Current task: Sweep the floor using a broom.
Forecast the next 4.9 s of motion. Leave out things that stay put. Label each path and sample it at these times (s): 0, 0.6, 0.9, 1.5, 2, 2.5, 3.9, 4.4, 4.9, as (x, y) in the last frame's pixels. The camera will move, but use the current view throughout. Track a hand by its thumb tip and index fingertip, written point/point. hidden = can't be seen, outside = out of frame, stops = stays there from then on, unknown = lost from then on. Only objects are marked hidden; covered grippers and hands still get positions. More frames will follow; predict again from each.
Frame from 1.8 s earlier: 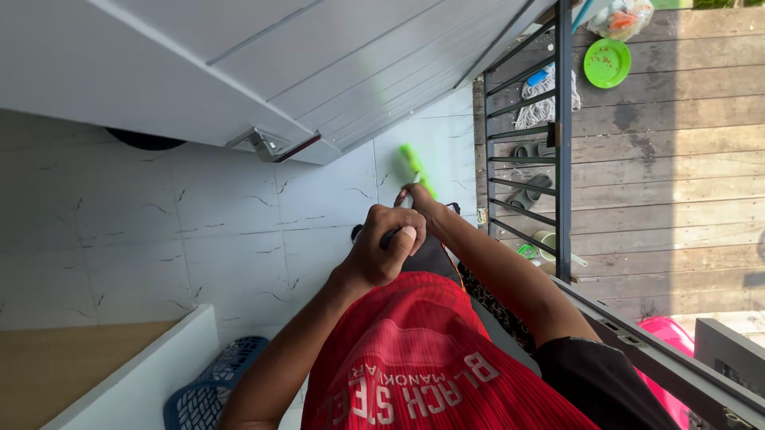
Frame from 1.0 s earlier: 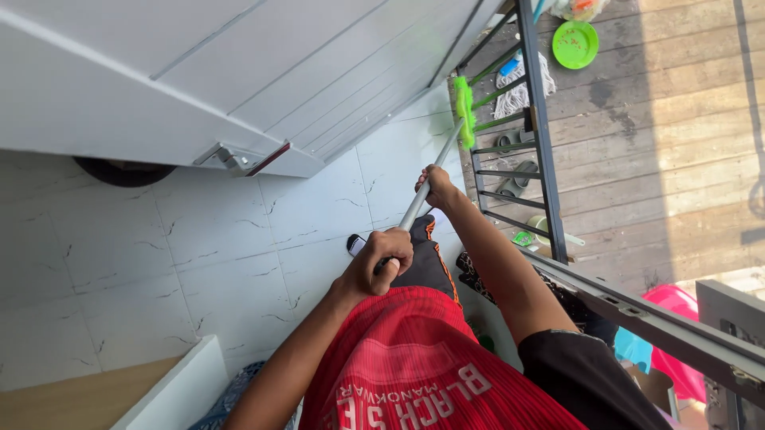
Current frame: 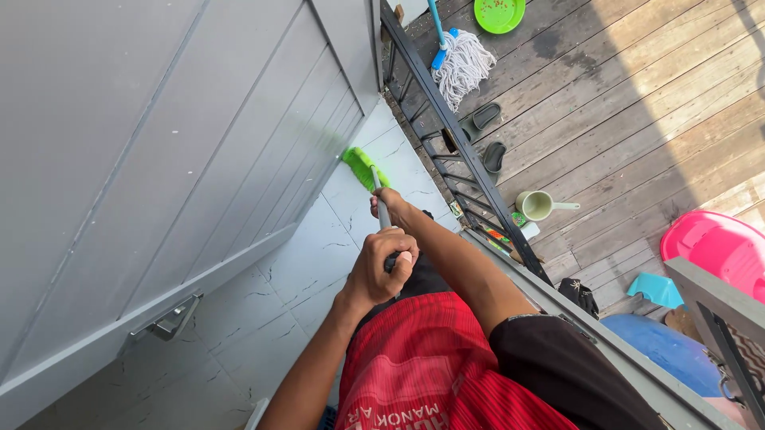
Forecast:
green broom with grey handle: (380, 201) (398, 174) (394, 181) (407, 226) (433, 309) (445, 372) (484, 338) (480, 344) (462, 358)
left hand: (408, 254)/(404, 260) (402, 250)/(392, 256) (377, 260)/(379, 258) (387, 295)/(383, 284) (424, 352)/(429, 325) (431, 351)/(436, 342) (457, 331)/(465, 329) (457, 329)/(466, 330) (459, 323)/(463, 333)
right hand: (372, 191)/(373, 194) (387, 168)/(387, 173) (389, 171)/(386, 175) (400, 208)/(396, 212) (453, 375)/(483, 349) (471, 417)/(449, 414) (536, 394)/(498, 382) (530, 397)/(497, 383) (457, 353)/(439, 357)

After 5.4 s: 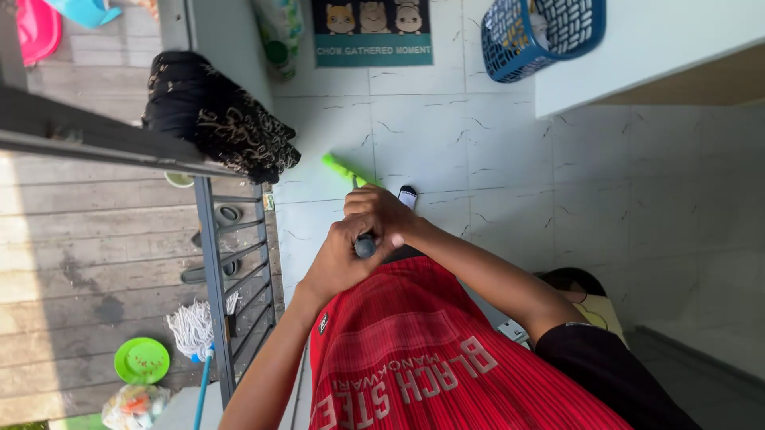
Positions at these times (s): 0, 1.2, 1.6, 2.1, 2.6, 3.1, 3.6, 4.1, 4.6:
green broom with grey handle: (360, 203) (508, 2) (511, 19) (540, 13) (519, 76) (510, 83) (422, 167) (397, 169) (353, 211)
left hand: (399, 246)/(380, 247) (550, 35)/(541, 40) (566, 40)/(558, 46) (596, 19)/(584, 40) (590, 82)/(587, 92) (560, 104)/(551, 126) (476, 151)/(475, 172) (486, 149)/(483, 172) (434, 197)/(432, 201)
right hand: (347, 228)/(359, 219) (484, 47)/(479, 31) (488, 75)/(483, 67) (506, 68)/(509, 64) (486, 120)/(489, 121) (481, 116)/(493, 111) (400, 187)/(412, 186) (383, 184)/(399, 179) (345, 221)/(355, 219)

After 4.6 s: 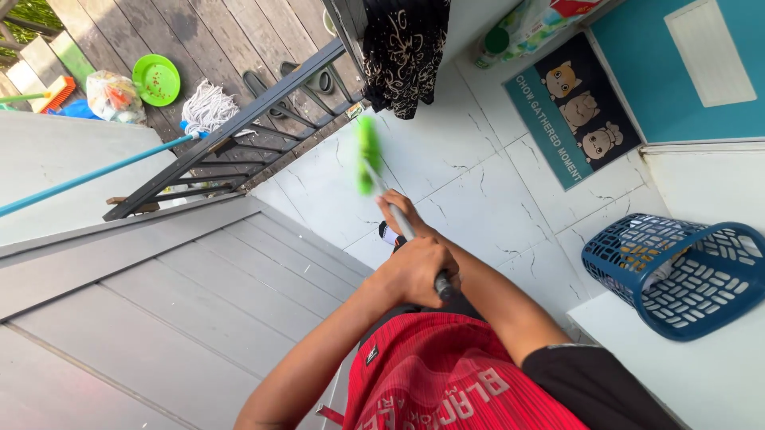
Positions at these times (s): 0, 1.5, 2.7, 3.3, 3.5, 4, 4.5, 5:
green broom with grey handle: (392, 205) (493, 161) (600, 225) (762, 377) outside outside (761, 317) (743, 367)
blue laundry basket with clothes: (679, 274) (679, 274) (679, 274) (679, 274) (679, 274) (679, 274) (660, 264) (605, 309)
left hand: (448, 286)/(443, 285) (492, 202)/(477, 218) (624, 301)/(600, 307) (755, 371)/(714, 365) outside outside outside/(749, 316) (753, 367)/(729, 362)
right hand: (378, 198)/(385, 206) (456, 166)/(466, 174) (528, 208)/(531, 221) (558, 339)/(554, 339) (591, 342)/(582, 338) (613, 301)/(591, 302) (593, 288)/(587, 292) (555, 323)/(545, 322)

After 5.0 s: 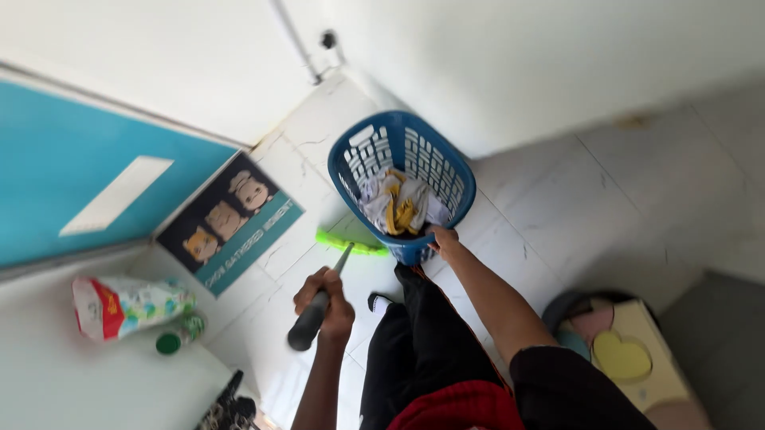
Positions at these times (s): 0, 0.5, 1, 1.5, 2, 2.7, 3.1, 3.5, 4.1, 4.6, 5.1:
green broom with grey handle: (336, 270) (448, 286) (534, 253) (578, 243) (531, 274) (383, 259) (379, 252) (337, 220) (344, 153) (307, 178) (297, 210)
blue laundry basket with clothes: (400, 185) (474, 237) (557, 207) (582, 194) (576, 185) stops
left hand: (330, 268)/(333, 286) (459, 268)/(445, 297) (540, 246)/(533, 274) (594, 244)/(587, 268) (551, 271)/(547, 297) (397, 356)/(393, 366) (397, 298)/(399, 314) (333, 289)/(340, 309) (348, 170)/(366, 183) (302, 203)/(326, 219) (278, 250)/(303, 268)
right hand: (430, 226)/(434, 230) (502, 273)/(502, 277) (544, 255)/(543, 258) (555, 248)/(547, 248) (529, 226)/(518, 232) (373, 223)/(374, 225) (372, 226)/(374, 225) (355, 211)/(356, 209) (360, 158)/(359, 146) (321, 180)/(323, 173) (315, 206)/(320, 200)

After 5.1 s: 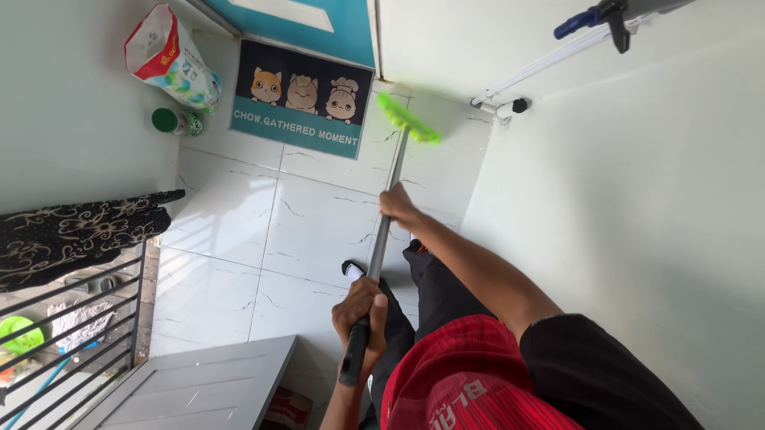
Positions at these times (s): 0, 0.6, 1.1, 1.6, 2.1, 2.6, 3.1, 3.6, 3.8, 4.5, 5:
green broom with grey handle: (386, 215) (410, 222) (479, 221) (404, 280) (401, 299) (375, 323) (407, 331) (367, 356) (379, 364) (301, 372) (293, 362)
left hand: (382, 291)/(379, 313) (424, 299)/(420, 316) (524, 322)/(507, 319) (409, 379)/(393, 398) (379, 407)/(375, 419) (389, 415)/outside outside outside outside outside outside
right hand: (383, 198)/(389, 194) (406, 218)/(411, 214) (468, 218)/(482, 188) (402, 262)/(416, 247) (408, 262)/(417, 250) (373, 286)/(379, 280) (409, 289)/(412, 283) (359, 311)/(362, 312) (376, 309)/(378, 310) (314, 328)/(319, 329) (327, 309)/(329, 311)

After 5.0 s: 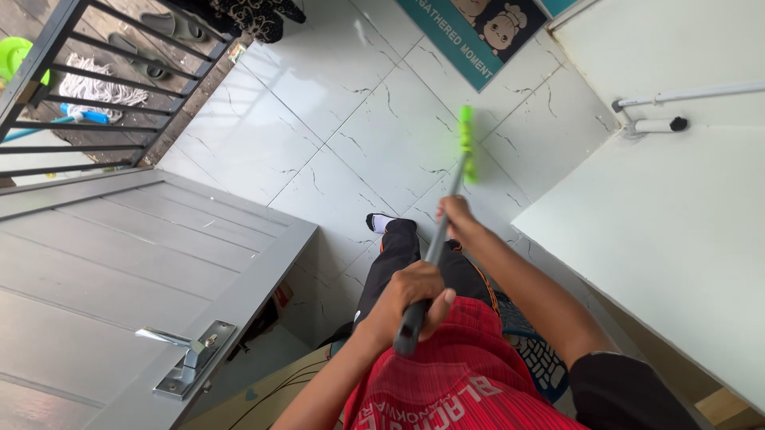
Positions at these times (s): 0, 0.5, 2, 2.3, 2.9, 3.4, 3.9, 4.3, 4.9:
green broom with grey handle: (446, 215) (355, 197) (183, 112) (275, 103) (184, 79) (238, 74) (433, 170) (486, 221) (563, 284)
left hand: (448, 291)/(426, 308) (391, 266)/(377, 278) (99, 116)/(73, 142) (155, 93)/(152, 113) (165, 84)/(143, 95) (208, 145)/(199, 133) (405, 228)/(377, 221) (501, 288)/(489, 272) (568, 320)/(563, 305)
right hand: (439, 199)/(441, 202) (348, 180)/(356, 181) (220, 115)/(225, 118) (313, 107)/(317, 109) (209, 90)/(211, 90) (253, 92)/(253, 89) (427, 153)/(428, 155) (475, 202)/(472, 200) (493, 297)/(494, 286)

